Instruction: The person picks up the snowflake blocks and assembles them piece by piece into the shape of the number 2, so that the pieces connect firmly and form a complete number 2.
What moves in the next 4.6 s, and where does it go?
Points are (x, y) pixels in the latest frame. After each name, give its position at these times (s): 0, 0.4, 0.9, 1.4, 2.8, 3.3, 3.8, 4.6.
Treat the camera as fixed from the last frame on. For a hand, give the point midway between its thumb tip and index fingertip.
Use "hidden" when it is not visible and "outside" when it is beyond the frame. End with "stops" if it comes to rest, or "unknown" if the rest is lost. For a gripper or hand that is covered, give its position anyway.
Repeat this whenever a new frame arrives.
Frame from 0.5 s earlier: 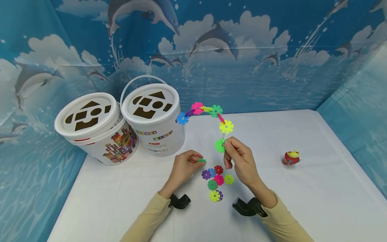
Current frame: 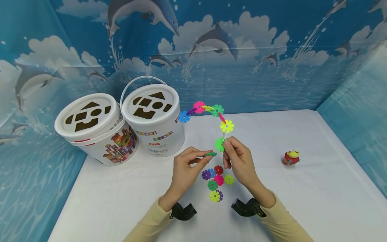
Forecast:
multicolored snowflake block chain: (227, 126) (225, 128) (227, 130) (224, 133) (229, 129) (224, 131) (223, 133) (229, 130)
right hand: (230, 149) (225, 150) (226, 152) (223, 155) (225, 151) (221, 154) (222, 155) (225, 152)

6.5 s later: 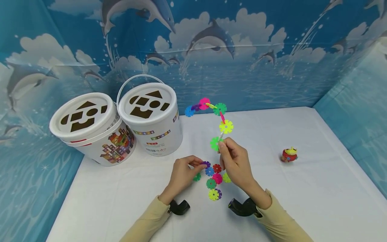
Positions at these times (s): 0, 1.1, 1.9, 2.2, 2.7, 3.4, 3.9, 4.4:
multicolored snowflake block chain: (226, 126) (218, 133) (226, 125) (230, 121) (232, 122) (232, 122) (227, 124) (226, 128)
green snowflake block: (197, 177) (197, 177) (197, 177) (196, 176) (196, 177) (207, 161) (210, 163) (207, 163)
purple snowflake block: (206, 165) (206, 158) (214, 149) (218, 147) (219, 148) (219, 149) (215, 152) (212, 154)
left hand: (211, 166) (213, 162) (214, 162) (209, 176) (204, 179) (214, 164) (216, 163) (212, 163)
right hand: (224, 150) (219, 156) (224, 148) (230, 145) (231, 145) (232, 146) (228, 149) (223, 152)

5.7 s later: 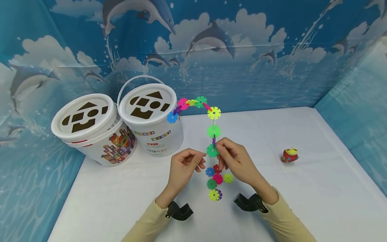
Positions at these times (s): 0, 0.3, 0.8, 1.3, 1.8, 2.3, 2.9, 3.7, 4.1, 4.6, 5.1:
multicolored snowflake block chain: (214, 113) (226, 107) (229, 107) (229, 107) (230, 106) (229, 108) (237, 111) (237, 115) (231, 114) (232, 114) (240, 109)
green snowflake block: (212, 151) (218, 144) (219, 143) (219, 144) (220, 143) (217, 145) (216, 146) (214, 147) (212, 149) (213, 147) (219, 141)
purple snowflake block: (214, 141) (221, 134) (222, 134) (223, 135) (224, 134) (222, 136) (222, 137) (220, 139) (219, 141) (218, 139) (224, 135)
yellow snowflake block: (214, 195) (214, 195) (214, 192) (210, 190) (211, 176) (210, 155) (209, 155) (209, 157) (209, 159) (208, 157) (215, 151)
left hand: (210, 157) (221, 174) (221, 194) (219, 192) (217, 178) (212, 158) (213, 160) (215, 162) (216, 165) (215, 162) (215, 158)
right hand: (222, 152) (228, 146) (229, 145) (230, 145) (230, 145) (227, 147) (226, 149) (223, 152) (223, 155) (220, 155) (228, 149)

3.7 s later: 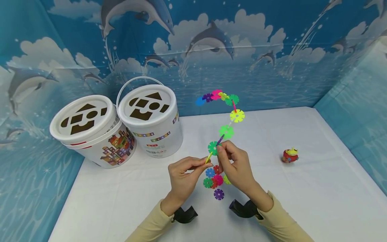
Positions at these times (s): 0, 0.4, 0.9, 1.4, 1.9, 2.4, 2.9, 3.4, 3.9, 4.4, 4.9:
multicolored snowflake block chain: (237, 116) (231, 115) (232, 114) (239, 109) (245, 107) (245, 108) (247, 107) (245, 106) (242, 107) (242, 110) (244, 115)
green snowflake block: (213, 148) (212, 151) (212, 149) (218, 143) (223, 140) (223, 141) (224, 141) (224, 142) (222, 144) (219, 145) (217, 147)
purple snowflake block: (220, 140) (218, 142) (218, 140) (224, 136) (229, 132) (229, 133) (230, 133) (231, 134) (229, 135) (226, 137) (225, 140)
yellow snowflake block: (209, 158) (209, 161) (208, 158) (214, 152) (219, 149) (218, 150) (219, 151) (220, 153) (218, 154) (214, 155) (212, 156)
green snowflake block: (208, 183) (208, 183) (208, 183) (208, 183) (208, 183) (203, 176) (200, 178) (207, 169) (206, 164) stops
left hand: (215, 163) (216, 166) (215, 163) (215, 159) (217, 173) (211, 177) (208, 179) (214, 169) (213, 166) (213, 164) (210, 165)
right hand: (223, 153) (223, 156) (220, 156) (228, 150) (234, 147) (233, 148) (233, 148) (235, 148) (233, 150) (228, 153) (227, 155)

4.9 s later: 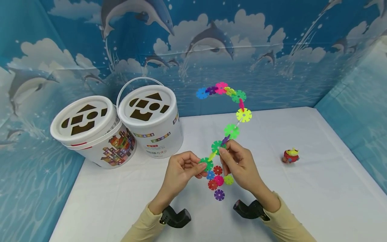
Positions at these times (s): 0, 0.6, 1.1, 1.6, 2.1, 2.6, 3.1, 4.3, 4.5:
multicolored snowflake block chain: (244, 115) (243, 115) (243, 115) (245, 114) (251, 111) (252, 115) (248, 116) (233, 114) (230, 110)
purple snowflake block: (226, 140) (225, 140) (225, 140) (226, 140) (231, 135) (228, 138) (226, 141) (221, 137) (219, 136)

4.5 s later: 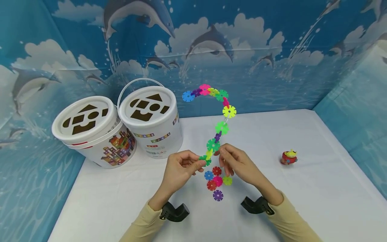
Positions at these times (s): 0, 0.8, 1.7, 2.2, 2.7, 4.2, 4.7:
multicolored snowflake block chain: (229, 112) (231, 112) (231, 114) (228, 113) (232, 116) (236, 122) (234, 121)
green snowflake block: (213, 145) (212, 145) (213, 147) (210, 146) (211, 149) stops
purple snowflake block: (218, 136) (218, 136) (218, 138) (215, 136) (217, 139) (220, 144) (218, 143)
yellow snowflake block: (209, 154) (208, 155) (208, 157) (205, 155) (206, 158) stops
green snowflake block: (205, 160) (204, 161) (204, 163) (201, 163) (201, 165) stops
purple snowflake block: (218, 195) (218, 195) (215, 193) (218, 165) (214, 163) (209, 168) (209, 166)
right hand: (224, 158) (227, 196) (221, 195) (228, 166) (224, 166) (222, 173) (229, 177)

